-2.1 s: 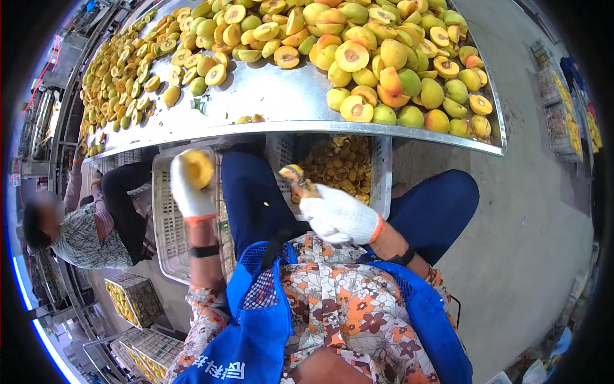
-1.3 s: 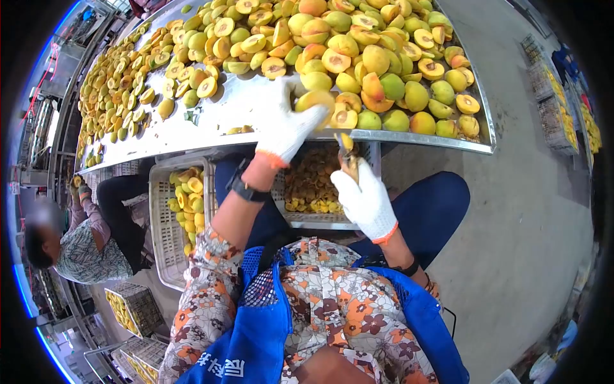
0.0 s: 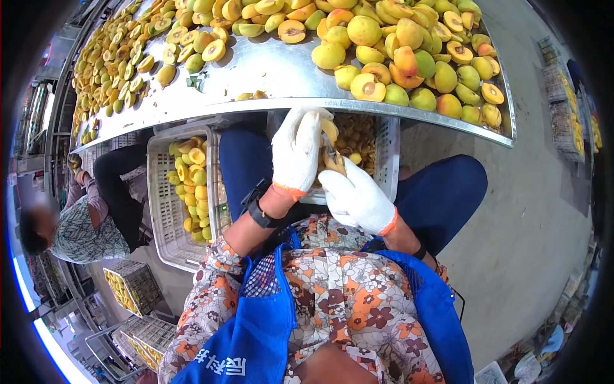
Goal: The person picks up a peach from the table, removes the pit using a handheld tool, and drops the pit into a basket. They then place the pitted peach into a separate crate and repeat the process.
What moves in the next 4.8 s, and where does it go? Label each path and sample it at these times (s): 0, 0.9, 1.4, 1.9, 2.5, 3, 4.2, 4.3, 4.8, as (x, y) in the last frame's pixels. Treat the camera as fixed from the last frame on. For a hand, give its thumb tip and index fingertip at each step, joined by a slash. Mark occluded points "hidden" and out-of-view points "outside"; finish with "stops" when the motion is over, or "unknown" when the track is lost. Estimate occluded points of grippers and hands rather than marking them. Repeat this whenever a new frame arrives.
wooden-handled pitting tool: (332, 159) (323, 165) (333, 170) (358, 149) (325, 148) (322, 153) (325, 171) (324, 171) (315, 170)
yellow peach half: (328, 55) (328, 55) (328, 55) (333, 55) (297, 134) (303, 140) (317, 153) (318, 153) (308, 152)
left hand: (315, 114)/(329, 122) (308, 126)/(319, 120) (188, 139)/(176, 136) (331, 69)/(320, 42) (280, 112)/(312, 103) (293, 119)/(319, 119) (314, 126)/(328, 137) (318, 132)/(331, 145) (312, 138)/(334, 144)
right hand: (325, 178)/(319, 179) (327, 179)/(322, 195) (332, 187)/(333, 191) (350, 170)/(352, 160) (318, 169)/(336, 153) (320, 173)/(335, 159) (324, 188)/(319, 193) (325, 187)/(318, 193) (323, 184)/(322, 200)

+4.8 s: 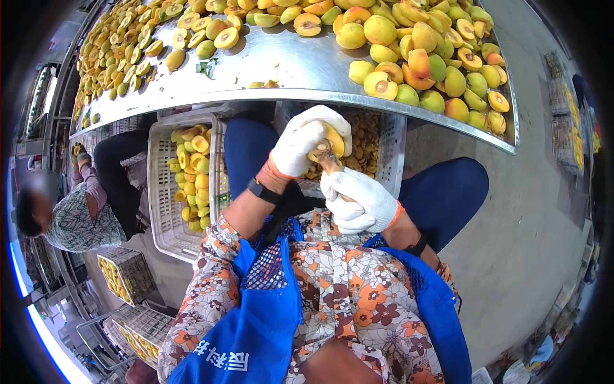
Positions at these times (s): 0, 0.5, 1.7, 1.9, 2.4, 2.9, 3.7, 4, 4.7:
wooden-handled pitting tool: (329, 161) (349, 168) (356, 148) (347, 147) (348, 151) (354, 149) (355, 154) stops
yellow peach half: (380, 85) (380, 85) (323, 117) (330, 124) (339, 128) stops
left hand: (329, 129)/(348, 137) (191, 130)/(174, 124) (315, 106)/(329, 101) (316, 105)/(332, 103) (327, 113)/(333, 106) (336, 114)/(349, 110) (343, 129)/(343, 104) (342, 115)/(355, 104) (346, 131)/(349, 107)
right hand: (336, 176)/(334, 192) (346, 182)/(355, 189) (347, 167)/(356, 156) (338, 167)/(351, 155) (337, 171)/(354, 159) (345, 166)/(358, 153) (345, 172)/(356, 152) (344, 165)/(355, 153) (341, 169)/(353, 155)

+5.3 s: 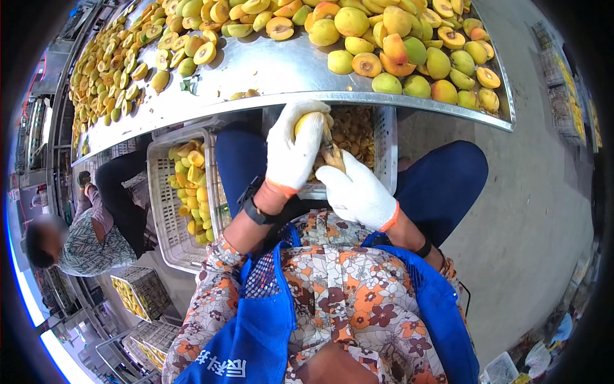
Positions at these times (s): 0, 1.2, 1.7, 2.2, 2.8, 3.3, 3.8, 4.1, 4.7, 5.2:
wooden-handled pitting tool: (330, 154) (315, 159) (299, 156) (334, 158) (343, 163) (331, 146) (325, 146) (330, 145) (337, 141) (331, 157)
yellow peach half: (313, 130) (305, 138) (289, 137) (185, 154) hidden hidden hidden hidden hidden hidden
yellow peach half: (323, 33) (323, 33) (323, 33) (323, 33) (326, 27) (303, 117) (306, 129) (311, 129) (322, 122) (325, 133)
left hand: (315, 117)/(325, 112) (311, 130)/(328, 132) (275, 117)/(303, 124) (187, 137)/(182, 130) (337, 41)/(323, 18) (281, 104)/(313, 100) (271, 109)/(310, 107) (277, 108)/(310, 105) (306, 104)/(324, 91) (319, 114)/(334, 121)
right hand: (324, 177)/(319, 173) (320, 178)/(320, 193) (301, 174)/(303, 182) (334, 176)/(329, 174) (340, 179)/(349, 173) (323, 166)/(330, 152) (316, 167)/(332, 151) (326, 168)/(333, 149) (326, 159)/(340, 149) (329, 171)/(323, 167)

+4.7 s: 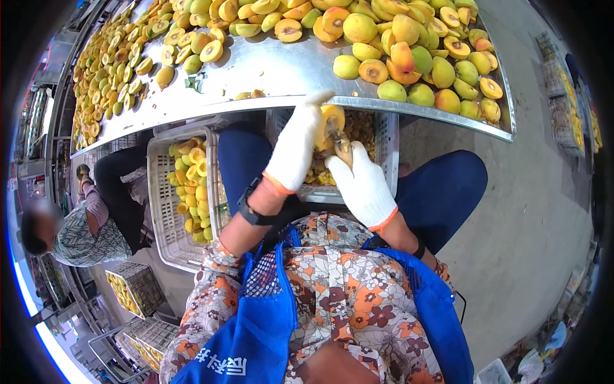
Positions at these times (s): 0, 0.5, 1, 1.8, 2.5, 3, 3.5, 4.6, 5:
wooden-handled pitting tool: (342, 146) (336, 161) (326, 158) (325, 166) (347, 141) (325, 135) (324, 143) (327, 142) (324, 149)
yellow peach half: (288, 30) (288, 30) (288, 30) (288, 30) (285, 50) (304, 121) (302, 128) (301, 131) (302, 136)
left hand: (315, 108)/(332, 96) (326, 118)/(340, 125) (316, 117)/(329, 119) (192, 122)/(174, 111) (290, 46)/(276, 41) (286, 95)/(313, 98) (278, 103)/(302, 105) (272, 106)/(305, 108) (279, 112)/(305, 113)
right hand: (330, 163)/(344, 154) (333, 175)/(328, 171) (330, 168)/(321, 185) (325, 185)/(329, 185) (340, 163)/(344, 158) (318, 156)/(336, 143) (314, 162)/(334, 150) (320, 165)/(337, 148) (316, 169)/(333, 158)

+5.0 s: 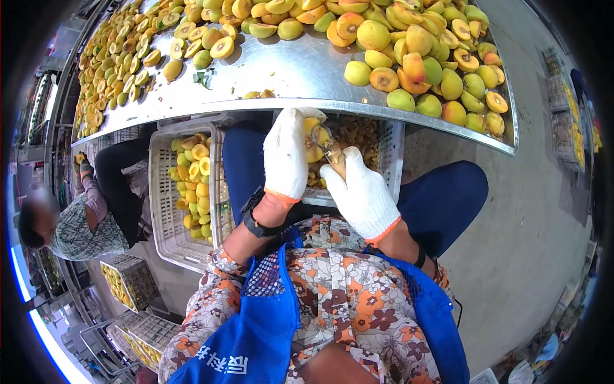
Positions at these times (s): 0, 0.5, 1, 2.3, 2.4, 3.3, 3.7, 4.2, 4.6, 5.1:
wooden-handled pitting tool: (334, 154) (332, 161) (334, 169) (331, 167) (330, 167) (336, 175) (343, 180) (366, 155) (354, 161) (347, 163)
yellow peach half: (314, 140) (321, 143) (325, 142) (330, 146) (333, 143) (195, 152) hidden hidden hidden hidden
yellow-green peach half: (358, 73) (358, 73) (358, 73) (358, 73) (358, 73) (358, 73) (359, 73) (343, 113) (336, 133) (339, 139)
peach pit with yellow flesh: hidden hidden hidden hidden hidden (328, 159) (332, 161) (362, 133) (345, 138) (360, 145)
left hand: (293, 115)/(318, 117) (310, 110)/(328, 129) (304, 119)/(324, 131) (322, 121)/(334, 138) (326, 123)/(338, 141) (202, 150)/(195, 146) (365, 84)/(360, 61) (328, 92)/(347, 100) (326, 118)/(336, 117) (327, 118)/(337, 126)
right hand: (325, 173)/(342, 163) (325, 181)/(339, 166) (325, 186)/(327, 180) (329, 183)/(332, 190) (331, 180)/(331, 193) (333, 192)/(337, 194) (339, 194)/(348, 189) (353, 172)/(367, 152) (342, 172)/(358, 156) (336, 184)/(338, 172)

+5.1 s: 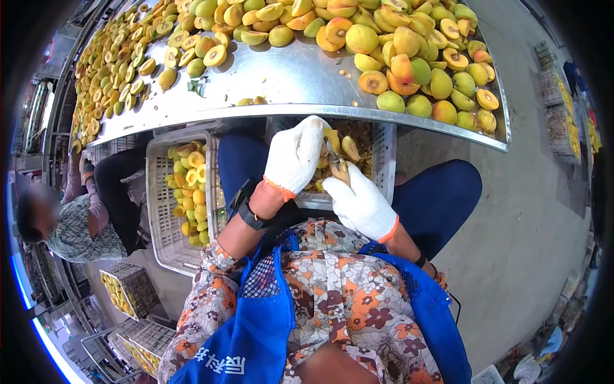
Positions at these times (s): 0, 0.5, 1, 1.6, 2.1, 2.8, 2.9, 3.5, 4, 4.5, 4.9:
wooden-handled pitting tool: (338, 166) (338, 172) (330, 168) (320, 165) (354, 153) (371, 151) (365, 149) (336, 160) (329, 169) (335, 164) (332, 165)
yellow-green peach half: (329, 142) (333, 145) (327, 147) (299, 129) hidden hidden hidden hidden hidden hidden hidden
orange-yellow peach half: (372, 82) (372, 82) (372, 82) (372, 82) (372, 82) (336, 95) (330, 115) (319, 143) (312, 154) (318, 146) (319, 146)
left hand: (316, 123)/(327, 130) (326, 121)/(342, 141) (312, 112)/(339, 140) (270, 101)/(308, 113) (232, 118)/(224, 109) (346, 89)/(340, 85) (338, 103)/(339, 103) (303, 115)/(322, 126) (319, 123)/(316, 141) (307, 132)/(309, 110) (310, 126)/(315, 128)
right hand: (327, 187)/(330, 175) (331, 187)/(322, 180) (327, 184)/(322, 186) (317, 182)/(330, 167) (346, 171)/(357, 165) (361, 173)/(370, 160) (354, 171)/(365, 153) (329, 179)/(346, 171) (322, 188)/(336, 173) (325, 182)/(341, 168) (324, 183)/(339, 170)

